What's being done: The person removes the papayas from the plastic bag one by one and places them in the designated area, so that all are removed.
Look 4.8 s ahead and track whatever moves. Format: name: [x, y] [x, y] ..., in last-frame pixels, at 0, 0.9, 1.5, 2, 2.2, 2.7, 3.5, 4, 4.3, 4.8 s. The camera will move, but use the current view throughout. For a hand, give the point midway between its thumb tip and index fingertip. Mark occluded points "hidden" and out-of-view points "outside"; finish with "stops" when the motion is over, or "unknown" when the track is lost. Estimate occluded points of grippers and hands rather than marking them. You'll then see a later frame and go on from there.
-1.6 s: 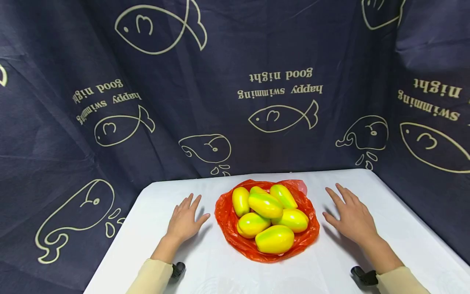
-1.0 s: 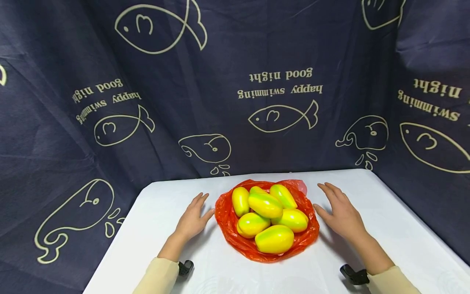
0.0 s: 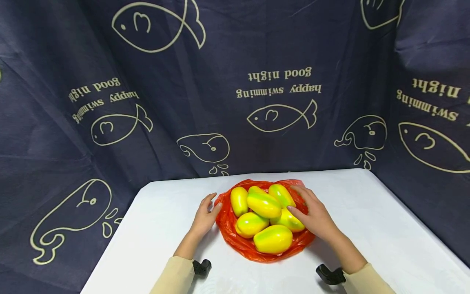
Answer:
yellow-green papaya: [264, 205] [264, 205] [263, 204] [263, 204] [264, 203] [271, 197] [302, 184] [314, 184] [322, 188] [326, 192]
right hand: [291, 198] [273, 202] [266, 204] [265, 204] [266, 203] [274, 197] [305, 185] [318, 185] [325, 189] [330, 192]

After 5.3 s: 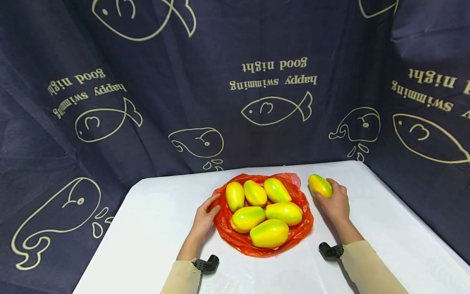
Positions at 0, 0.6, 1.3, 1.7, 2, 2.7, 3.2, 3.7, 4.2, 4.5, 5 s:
right hand: [324, 187] [323, 187] [319, 188] [321, 187] [321, 188] [324, 185] [314, 180] [296, 189] [287, 199] [284, 206] [284, 213]

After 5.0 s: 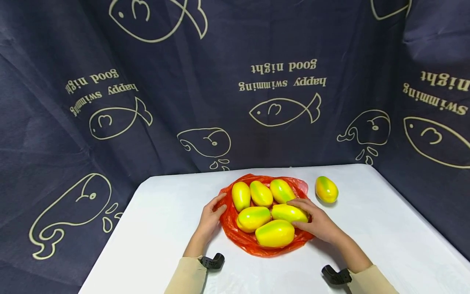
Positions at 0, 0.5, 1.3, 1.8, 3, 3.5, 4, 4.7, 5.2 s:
yellow-green papaya: [290, 215] [290, 213] [299, 196] [314, 188] [352, 186] [350, 189] [348, 191] stops
right hand: [290, 214] [291, 213] [304, 194] [318, 186] [358, 185] [357, 188] stops

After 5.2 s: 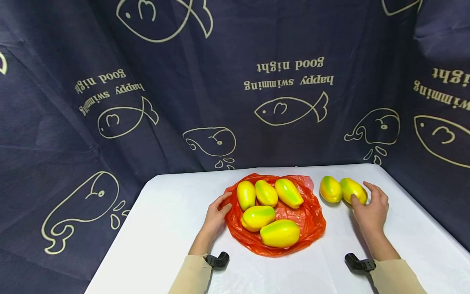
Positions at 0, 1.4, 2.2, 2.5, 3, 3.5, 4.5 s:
yellow-green papaya: [280, 234] [280, 234] [280, 234] [281, 234] [281, 235] [282, 232] [288, 220]
right hand: [363, 190] [291, 213] [282, 231] [282, 231] [282, 231] [283, 228] [290, 216]

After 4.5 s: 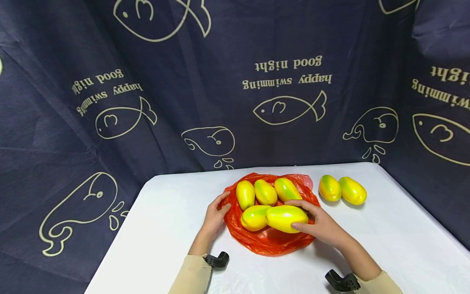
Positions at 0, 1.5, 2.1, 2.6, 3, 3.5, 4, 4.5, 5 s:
yellow-green papaya: [287, 219] [320, 186] [335, 181] [349, 179] [360, 179] [374, 181] [379, 184] [382, 189] [379, 192]
right hand: [289, 215] [325, 182] [341, 179] [357, 178] [368, 179] [380, 180] [387, 184] [390, 189] [387, 192]

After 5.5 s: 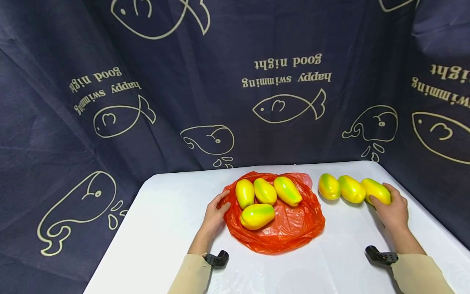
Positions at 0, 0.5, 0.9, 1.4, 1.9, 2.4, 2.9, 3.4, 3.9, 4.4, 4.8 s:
right hand: [384, 192] [386, 190] [389, 186] [377, 175] [342, 170] [312, 179] [299, 185] [294, 190] stops

